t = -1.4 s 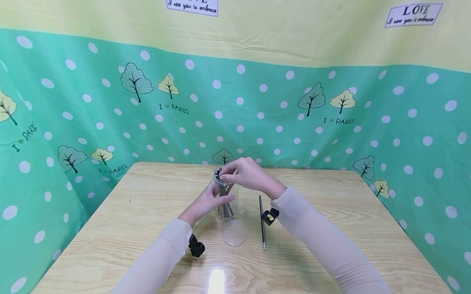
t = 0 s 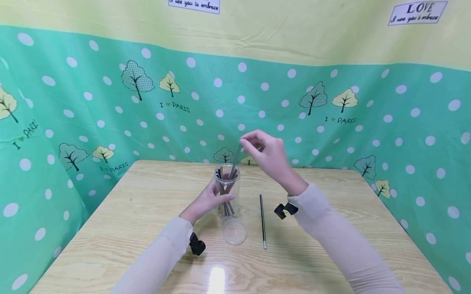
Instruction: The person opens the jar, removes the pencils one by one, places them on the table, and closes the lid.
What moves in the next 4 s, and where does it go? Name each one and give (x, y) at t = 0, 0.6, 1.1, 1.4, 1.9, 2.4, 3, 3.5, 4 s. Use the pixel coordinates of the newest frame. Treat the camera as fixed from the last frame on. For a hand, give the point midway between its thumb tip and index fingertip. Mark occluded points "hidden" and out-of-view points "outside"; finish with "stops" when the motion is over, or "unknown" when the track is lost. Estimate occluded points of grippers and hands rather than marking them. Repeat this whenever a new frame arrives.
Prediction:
teal striped pencil: (235, 166) (242, 153) (254, 147) (262, 150) (272, 164) (273, 187) (273, 211) (271, 219) (269, 220)
right hand: (239, 142) (252, 128) (268, 120) (274, 122) (275, 133) (271, 154) (269, 178) (268, 190) (265, 193)

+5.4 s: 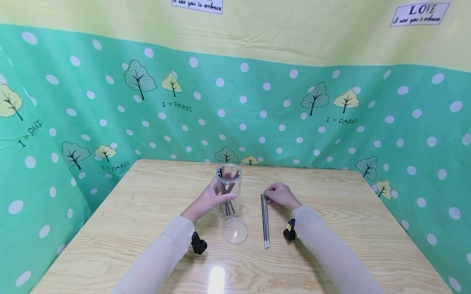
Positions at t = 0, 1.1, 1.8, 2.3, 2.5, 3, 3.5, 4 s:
right hand: (263, 194) (262, 195) (262, 196) (264, 189) (263, 186) (257, 177) (247, 170) (233, 169)

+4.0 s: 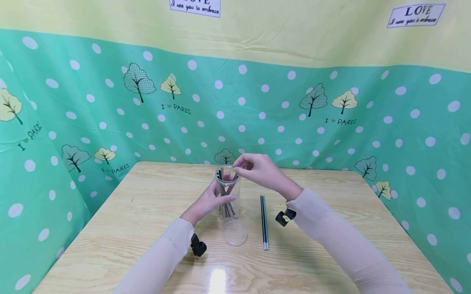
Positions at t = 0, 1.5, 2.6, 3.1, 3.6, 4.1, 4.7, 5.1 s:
black pencil with gold lettering: hidden hidden (229, 187) (233, 176) (237, 164) (243, 154) (255, 149) (263, 156)
right hand: (232, 170) (216, 178) (223, 165) (232, 152) (240, 138) (250, 129) (265, 122) (268, 125)

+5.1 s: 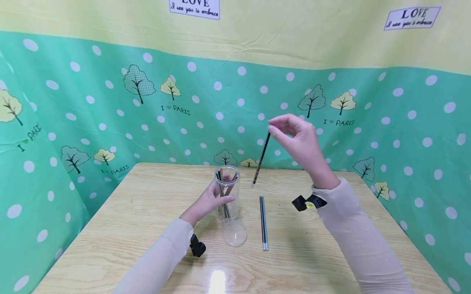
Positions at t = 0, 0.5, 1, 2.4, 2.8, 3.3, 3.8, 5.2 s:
black pencil with gold lettering: (262, 157) (268, 168) (271, 187) (270, 222) stops
right hand: (267, 126) (269, 137) (269, 155) (266, 195) (263, 199) (262, 199) (262, 198) (259, 176)

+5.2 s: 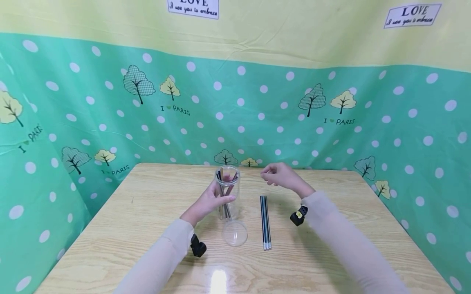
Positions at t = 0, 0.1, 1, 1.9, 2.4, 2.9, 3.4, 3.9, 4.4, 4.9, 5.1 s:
black pencil: hidden hidden hidden hidden hidden hidden (225, 188) (229, 177) (235, 168) (243, 161) (245, 159)
right hand: (259, 176) (257, 174) (233, 169) (216, 175) (215, 177) (216, 176) (220, 168) (228, 153) (237, 145) (249, 137) (255, 136)

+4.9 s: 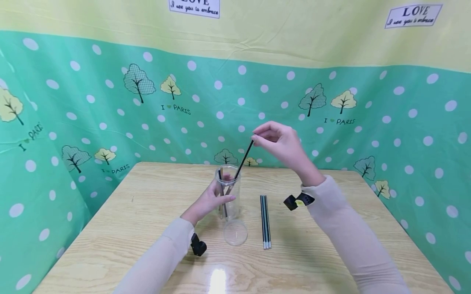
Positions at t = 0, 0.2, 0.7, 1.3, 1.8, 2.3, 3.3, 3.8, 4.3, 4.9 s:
black pencil: (244, 160) (246, 158) (255, 153) (269, 161) (278, 179) (275, 200) (273, 219) stops
right hand: (250, 137) (256, 135) (273, 129) (283, 133) (278, 148) (272, 165) (270, 192) (267, 196) stops

